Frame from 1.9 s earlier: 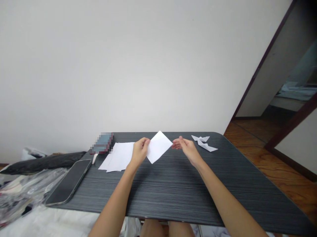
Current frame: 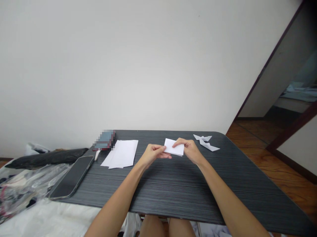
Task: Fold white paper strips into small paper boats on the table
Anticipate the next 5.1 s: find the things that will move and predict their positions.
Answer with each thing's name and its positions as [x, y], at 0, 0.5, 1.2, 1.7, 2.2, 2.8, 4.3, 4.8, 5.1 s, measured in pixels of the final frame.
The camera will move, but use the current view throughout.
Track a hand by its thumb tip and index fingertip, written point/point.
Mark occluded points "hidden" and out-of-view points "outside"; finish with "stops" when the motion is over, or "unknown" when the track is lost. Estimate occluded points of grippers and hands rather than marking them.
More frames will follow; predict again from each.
folded white paper: [174, 147] [170, 152] [169, 156] [171, 156] [170, 158] [168, 156] [157, 147] [171, 147] [169, 151]
left hand: [167, 147]/[169, 152] [165, 149]/[165, 154] [166, 150]/[165, 155] [166, 151]/[165, 157] [166, 151]/[165, 158] [164, 149]/[163, 156] [152, 139]/[154, 146] [166, 154]/[169, 147] [166, 151]/[166, 152]
right hand: [178, 147]/[173, 148] [174, 146]/[170, 144] [171, 148]/[170, 150] [171, 148]/[170, 150] [171, 149]/[169, 151] [171, 149]/[171, 149] [170, 146]/[169, 151] [173, 142]/[172, 149] [172, 145]/[169, 145]

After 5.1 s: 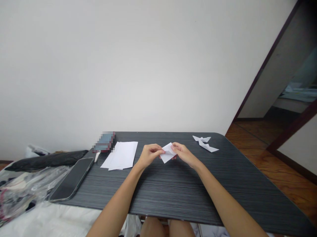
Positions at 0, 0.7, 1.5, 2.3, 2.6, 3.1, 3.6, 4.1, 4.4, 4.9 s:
folded white paper: [168, 153] [170, 146] [172, 148] [171, 149] [171, 148] [168, 149] [171, 155] [172, 157] stops
left hand: [164, 152]/[165, 153] [163, 149]/[164, 148] [165, 149]/[167, 148] [167, 148]/[166, 141] [166, 148]/[165, 140] [161, 152]/[164, 154] [164, 146]/[166, 159] [166, 152]/[166, 157] [167, 153]/[167, 159] [167, 154]/[168, 158]
right hand: [170, 147]/[168, 146] [172, 145]/[172, 148] [172, 145]/[175, 149] [171, 146]/[176, 136] [171, 148]/[176, 133] [174, 146]/[169, 142] [170, 153]/[165, 155] [172, 155]/[167, 155] stops

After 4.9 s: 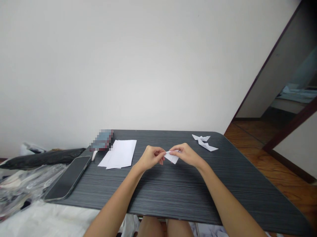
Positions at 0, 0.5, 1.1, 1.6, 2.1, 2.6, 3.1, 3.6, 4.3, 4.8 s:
folded white paper: [172, 157] [172, 152] [166, 151] [167, 155] [167, 160] [168, 158] [165, 156] stops
left hand: [167, 153]/[167, 157] [161, 146]/[164, 146] [163, 146]/[164, 144] [164, 148]/[162, 148] [167, 163]/[168, 158] [167, 163]/[168, 158] [165, 157]/[164, 158] [165, 158]/[166, 160] [157, 153]/[156, 156] [157, 154]/[156, 155]
right hand: [170, 153]/[168, 155] [172, 148]/[167, 150] [166, 149]/[167, 148] [165, 151]/[166, 152] [167, 155]/[167, 156] [168, 162]/[165, 157] [168, 156]/[164, 158] [169, 157]/[165, 159] [171, 153]/[172, 156] [176, 153]/[174, 152]

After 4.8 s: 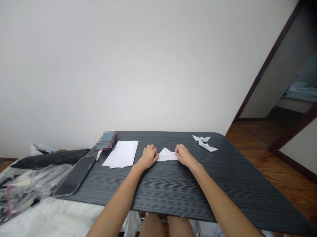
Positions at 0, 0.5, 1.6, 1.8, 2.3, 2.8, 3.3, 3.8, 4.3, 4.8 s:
folded white paper: [166, 155] [166, 153] [166, 154] [167, 154] [166, 152] [167, 153] [163, 151] [160, 152] [166, 152] [164, 150]
left hand: [158, 154]/[157, 155] [161, 158]/[168, 157] [161, 153]/[161, 152] [162, 155]/[162, 156] [162, 154]/[161, 153] [162, 156]/[167, 158] [158, 156]/[160, 157] [153, 155]/[153, 158] [160, 155]/[161, 152] [158, 155]/[161, 153]
right hand: [176, 153]/[175, 152] [172, 157]/[167, 156] [171, 153]/[171, 153] [173, 154]/[172, 157] [171, 153]/[171, 154] [174, 155]/[169, 156] [173, 155]/[168, 152] [167, 156]/[166, 154] [174, 159]/[171, 154] [170, 154]/[172, 150]

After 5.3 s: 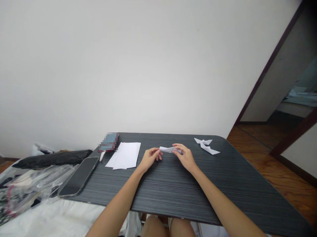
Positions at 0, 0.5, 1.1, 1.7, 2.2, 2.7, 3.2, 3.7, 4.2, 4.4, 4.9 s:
folded white paper: [168, 149] [168, 149] [166, 154] [167, 156] [169, 159] [168, 149] [167, 153] stops
left hand: [161, 150]/[162, 150] [161, 150]/[165, 151] [161, 152]/[163, 153] [161, 153]/[163, 152] [162, 153]/[163, 154] [160, 150]/[161, 150] [158, 154]/[160, 157] [163, 163]/[161, 156] [164, 160]/[160, 159] [157, 162]/[157, 156] [167, 160]/[167, 149]
right hand: [173, 150]/[172, 150] [174, 150]/[172, 150] [174, 154]/[169, 153] [179, 153]/[174, 152] [178, 156]/[176, 156] [177, 151]/[176, 151] [176, 155]/[175, 156] [175, 161]/[173, 158] [180, 163]/[175, 159] [186, 165]/[178, 159] [183, 159]/[178, 157]

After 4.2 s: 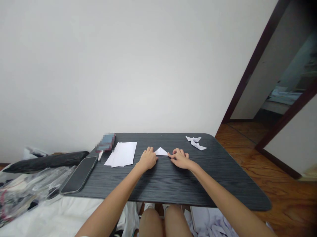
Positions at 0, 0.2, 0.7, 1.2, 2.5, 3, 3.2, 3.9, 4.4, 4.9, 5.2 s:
folded white paper: [160, 152] [158, 152] [160, 152] [162, 147] [164, 148] stops
left hand: [158, 157]/[155, 157] [152, 159]/[152, 154] [161, 157]/[161, 147] [164, 145]/[163, 143] [165, 147]/[163, 141] [167, 148]/[165, 140] [167, 149]/[165, 140] [164, 144]/[164, 149] [169, 151]/[166, 143] [164, 148]/[162, 140] [163, 150]/[164, 146]
right hand: [172, 159]/[168, 156] [177, 160]/[171, 156] [175, 156]/[171, 153] [164, 144]/[161, 148] [169, 146]/[165, 140] [170, 144]/[166, 143] [170, 144]/[166, 145] [167, 146]/[169, 149] [166, 149]/[171, 151] [169, 145]/[170, 150] [168, 147]/[168, 147]

